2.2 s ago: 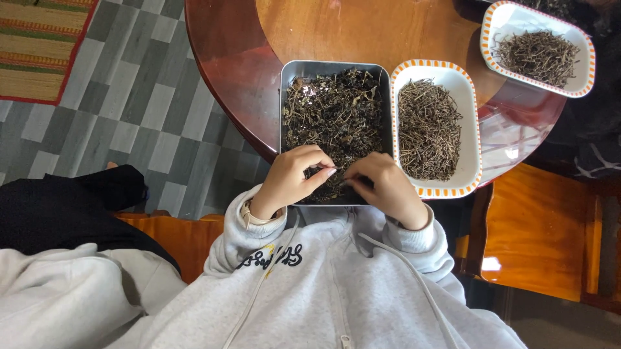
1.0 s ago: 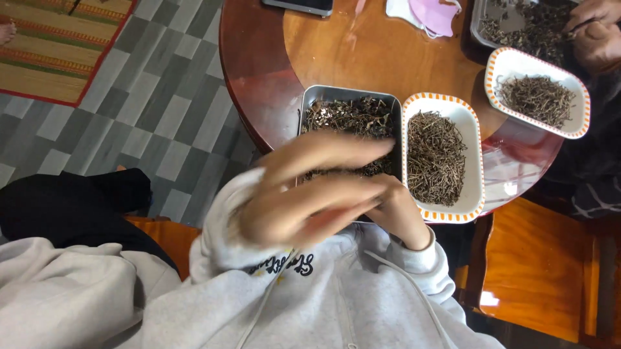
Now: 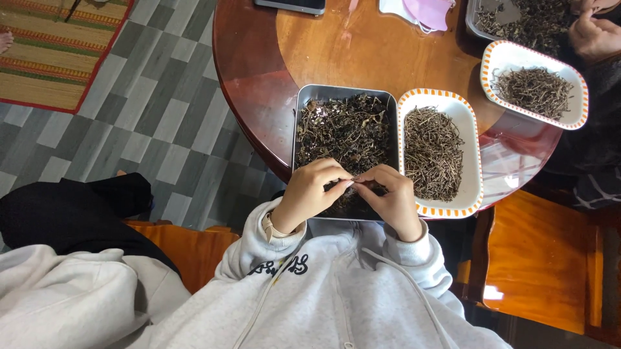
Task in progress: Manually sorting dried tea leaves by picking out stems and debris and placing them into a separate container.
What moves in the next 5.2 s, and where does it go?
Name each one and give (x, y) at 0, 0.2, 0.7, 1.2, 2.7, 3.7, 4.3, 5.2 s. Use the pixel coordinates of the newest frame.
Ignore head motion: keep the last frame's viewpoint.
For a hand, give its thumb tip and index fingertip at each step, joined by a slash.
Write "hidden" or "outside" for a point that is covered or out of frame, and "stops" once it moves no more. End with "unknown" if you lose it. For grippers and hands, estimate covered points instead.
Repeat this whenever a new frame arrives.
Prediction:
left hand: (348, 180)/(349, 180) (346, 180)/(346, 181) (344, 182)/(342, 184) (348, 183)/(345, 183) (329, 154)/(333, 141) (331, 160)/(334, 144) (331, 198)/(333, 190) (331, 178)/(340, 169)
right hand: (355, 182)/(357, 179) (353, 183)/(356, 179) (351, 184)/(351, 176) (354, 185)/(354, 180) (343, 201)/(338, 188) (360, 172)/(359, 167) (350, 182)/(349, 176) (350, 182)/(347, 173)

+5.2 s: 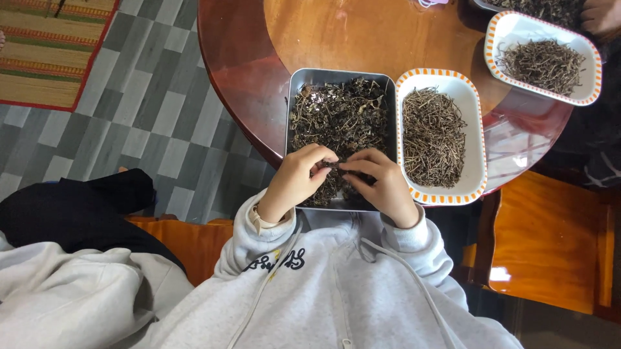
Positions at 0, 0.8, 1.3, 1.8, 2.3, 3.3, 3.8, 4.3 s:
dried tea sprig: (335, 166) (345, 173) (351, 170) (353, 173) (348, 175) stops
left hand: (327, 169)/(335, 161) (337, 183)/(344, 168) (336, 179)/(343, 162) (332, 173)/(341, 165) (337, 177)/(344, 174) (337, 175)/(337, 174) stops
right hand: (346, 173)/(343, 164) (349, 173)/(347, 168) (354, 172)/(354, 171) (360, 170)/(362, 170) (352, 171)/(353, 172) (352, 168)/(349, 168) (345, 177)/(345, 173) (347, 173)/(346, 162)

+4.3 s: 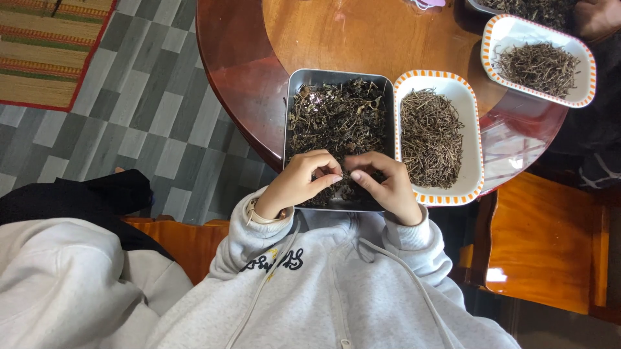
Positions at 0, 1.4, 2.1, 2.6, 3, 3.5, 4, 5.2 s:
left hand: (338, 177)/(337, 176) (329, 166)/(341, 155) (331, 162)/(342, 157) (343, 181)/(343, 173) (334, 165)/(334, 163) (337, 172)/(338, 170) (338, 176)/(338, 176) (338, 173)/(338, 171)
right hand: (347, 172)/(345, 161) (368, 177)/(372, 168) (329, 192)/(328, 185) (341, 179)/(343, 170) (343, 176)/(341, 173) (349, 172)/(346, 167) (346, 177)/(346, 171) (348, 178)/(348, 170)

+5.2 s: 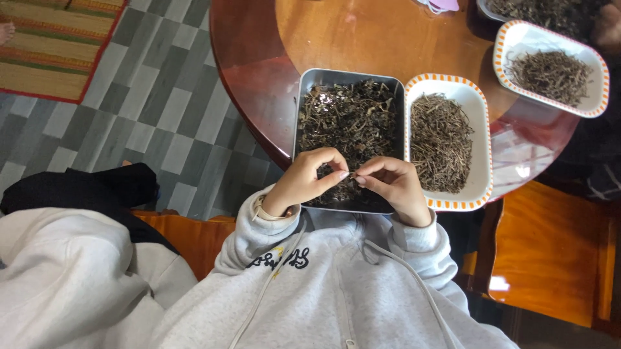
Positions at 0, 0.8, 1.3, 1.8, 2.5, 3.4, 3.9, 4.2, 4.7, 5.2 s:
clump of dried tea leaves: hidden hidden hidden hidden hidden hidden (349, 157) (348, 169) (354, 178) hidden
left hand: (347, 174)/(347, 172) (346, 178)/(346, 177) (345, 180)/(345, 178) (345, 179)/(344, 177) (346, 180)/(346, 178) (343, 215)/(349, 210) (327, 177)/(340, 134) (335, 187)/(356, 149) (333, 184)/(337, 173) (329, 163)/(330, 162)
right hand: (356, 179)/(357, 171) (351, 182)/(352, 174) (358, 177)/(359, 170) (354, 181)/(356, 174) (357, 180)/(361, 173) (415, 172)/(423, 160) (360, 172)/(365, 133) (359, 184)/(353, 146) (369, 191)/(371, 165) (370, 164)/(369, 148)

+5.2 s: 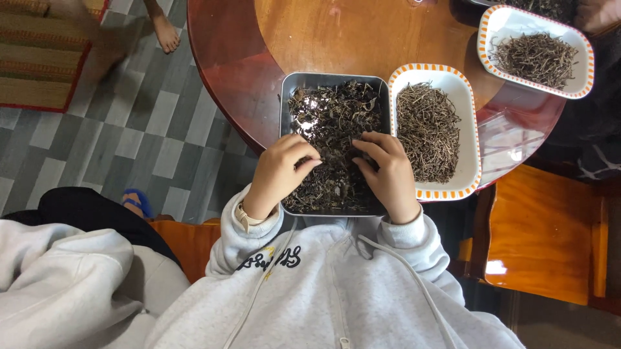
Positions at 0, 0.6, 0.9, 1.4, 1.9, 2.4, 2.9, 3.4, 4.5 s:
dried tea sprig: hidden hidden hidden (337, 176) (337, 171) (345, 166) hidden hidden hidden
left hand: (316, 160)/(317, 159) (307, 148)/(315, 137) (318, 158)/(328, 146) (335, 180)/(334, 171) (332, 172)/(333, 169) (328, 169)/(336, 167) (310, 193)/(308, 191) (309, 185)/(305, 186) (327, 168)/(333, 161)
right hand: (357, 159)/(355, 143) (330, 186)/(325, 179) (338, 176)/(338, 176) (343, 181)/(341, 175) (343, 177)/(338, 169) (352, 166)/(347, 159) (332, 187)/(332, 180) (336, 176)/(333, 173) (345, 174)/(339, 164)

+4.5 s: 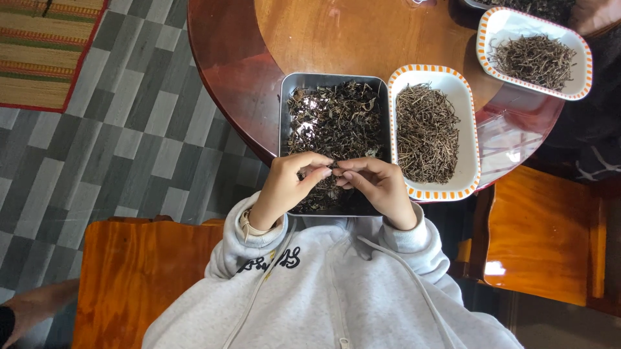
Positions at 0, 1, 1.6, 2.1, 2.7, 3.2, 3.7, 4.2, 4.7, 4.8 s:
left hand: (327, 169)/(333, 161) (331, 183)/(335, 171) (319, 191)/(322, 188) (320, 181)/(318, 180) (324, 174)/(325, 173) (323, 170)/(326, 169) (324, 172)/(326, 171) (328, 179)/(329, 178) (327, 187)/(328, 161) (326, 187)/(328, 163)
right hand: (345, 174)/(339, 164) (337, 179)/(337, 174) (424, 144)/(432, 137) (340, 186)/(339, 179) (337, 180)/(337, 178) (340, 177)/(334, 167) (340, 178)/(338, 164) (334, 181)/(332, 175) stops

